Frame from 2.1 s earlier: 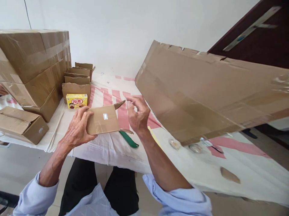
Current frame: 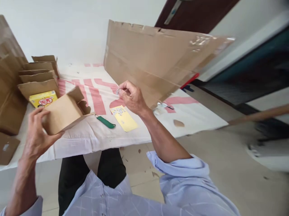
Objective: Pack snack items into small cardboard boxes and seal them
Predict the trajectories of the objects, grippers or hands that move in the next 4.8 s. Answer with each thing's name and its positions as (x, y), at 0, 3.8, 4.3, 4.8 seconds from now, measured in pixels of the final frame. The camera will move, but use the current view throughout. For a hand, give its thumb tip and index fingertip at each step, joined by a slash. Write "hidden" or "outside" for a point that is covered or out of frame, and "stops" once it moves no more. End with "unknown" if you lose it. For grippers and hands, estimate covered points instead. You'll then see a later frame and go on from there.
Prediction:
small white sticker label: (118, 92) (115, 113) (117, 112) hidden
right hand: (119, 91)/(119, 93) (117, 114)/(116, 117) (119, 111)/(117, 114) (101, 121)/(97, 121)

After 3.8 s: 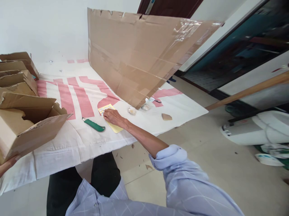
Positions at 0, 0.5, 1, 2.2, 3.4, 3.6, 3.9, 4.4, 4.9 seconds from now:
small brown cardboard box: outside outside outside outside (19, 167) (32, 159) (37, 156) (54, 153) (54, 153)
green utility knife: (94, 125) (94, 125) (88, 125) (91, 128) (94, 129) (93, 129) (93, 128) (93, 128) (85, 132)
right hand: (105, 116)/(104, 119) (106, 113)/(105, 116) (87, 127)/(83, 128) (91, 131)/(90, 127) (94, 133)/(92, 129) (94, 133)/(92, 129) (94, 131)/(92, 127) (92, 132)/(89, 128) (78, 142)/(80, 133)

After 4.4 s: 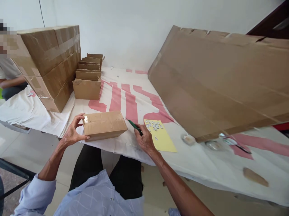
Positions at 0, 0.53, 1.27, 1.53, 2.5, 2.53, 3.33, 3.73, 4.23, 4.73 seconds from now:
small brown cardboard box: (105, 125) (105, 126) (102, 117) (100, 115) (104, 124) (104, 124) (104, 124) (105, 124) (104, 124) (108, 124)
green utility knife: (135, 127) (131, 125) (123, 113) (121, 109) (129, 129) (129, 129) (137, 133) (144, 137) (134, 128) (135, 132)
left hand: (90, 138)/(85, 120) (88, 141)/(84, 127) (87, 105)/(86, 114) (85, 103)/(86, 113) (92, 131)/(92, 118) (91, 131)/(92, 119) (97, 129)/(99, 121) (97, 129)/(101, 121) (96, 124)/(90, 121) (109, 125)/(102, 125)
right hand: (135, 129)/(132, 125) (128, 127)/(128, 123) (123, 113)/(122, 111) (118, 103)/(119, 105) (128, 132)/(127, 126) (128, 133)/(127, 127) (139, 135)/(134, 129) (148, 137)/(138, 131) (133, 130)/(131, 126) (124, 126)/(122, 128)

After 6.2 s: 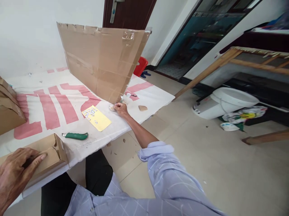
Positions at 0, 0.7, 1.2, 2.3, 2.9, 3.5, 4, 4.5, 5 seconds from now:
small brown cardboard box: (35, 160) (36, 171) (30, 184) (39, 169) (61, 153) (34, 167) (36, 162) (36, 162) (30, 162)
small white sticker label: hidden hidden hidden hidden hidden (24, 180) (33, 166) (34, 165) outside
left hand: (41, 155)/(42, 158) (49, 162)/(42, 167) outside outside (38, 189)/(28, 155) (40, 191)/(10, 171) (45, 183)/(15, 166) (47, 183)/(16, 164) (19, 195)/(0, 169)
right hand: (113, 107)/(114, 108) (110, 107)/(113, 115) unknown

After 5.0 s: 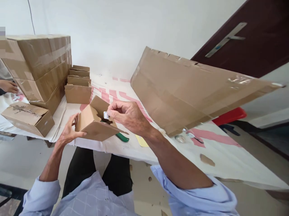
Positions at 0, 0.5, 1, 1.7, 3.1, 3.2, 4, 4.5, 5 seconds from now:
small white sticker label: (106, 115) (114, 135) (125, 140) (134, 140) (133, 141) (132, 141) (129, 141) (128, 143) (129, 140)
left hand: (87, 133)/(81, 114) (98, 132)/(96, 130) (133, 139)/(125, 141) (140, 141)/(132, 138) (137, 142)/(137, 143) (136, 142)/(136, 143) (130, 140)/(131, 144) (129, 140)/(130, 144) (133, 140)/(127, 139)
right hand: (107, 113)/(111, 118) (118, 134)/(121, 138) (134, 138)/(132, 138) (142, 140)/(136, 144) (139, 139)/(136, 146) (138, 139)/(136, 147) (133, 140)/(132, 146) (132, 140)/(128, 144) (134, 140)/(131, 146)

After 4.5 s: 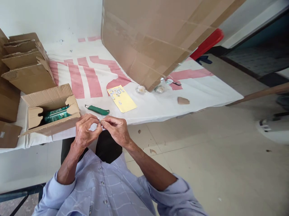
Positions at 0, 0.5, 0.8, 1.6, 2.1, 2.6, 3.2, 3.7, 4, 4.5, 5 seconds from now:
small brown cardboard box: (51, 112) (51, 112) (51, 112) (51, 112) (51, 112) (51, 112) (51, 112) (55, 118) (63, 119) (66, 121) (64, 114)
green bottle: (56, 115) (56, 115) (56, 115) (56, 115) (56, 115) (56, 115) (56, 115) (56, 115) (62, 122) (65, 123) (55, 110)
small white sticker label: (101, 124) (100, 121) (100, 122) (104, 118) (116, 94) (117, 98) hidden hidden hidden hidden hidden
left hand: (98, 122)/(100, 126) (100, 122)/(97, 122) (99, 121)/(98, 125) (103, 115)/(101, 118) (106, 124)/(105, 124) (101, 128)/(103, 129) (34, 147)/(35, 149) (48, 124)/(46, 112) (55, 134)/(46, 113) (53, 148)/(38, 116) (57, 137)/(41, 108)
right hand: (100, 122)/(99, 126) (100, 122)/(101, 128) (102, 121)/(101, 123) (107, 117)/(108, 120) (117, 94)/(118, 97) (117, 98)/(118, 100) (116, 101)/(115, 102) (86, 97)/(83, 101) (68, 121)/(65, 118) (71, 122)/(67, 120) (65, 119)/(53, 104)

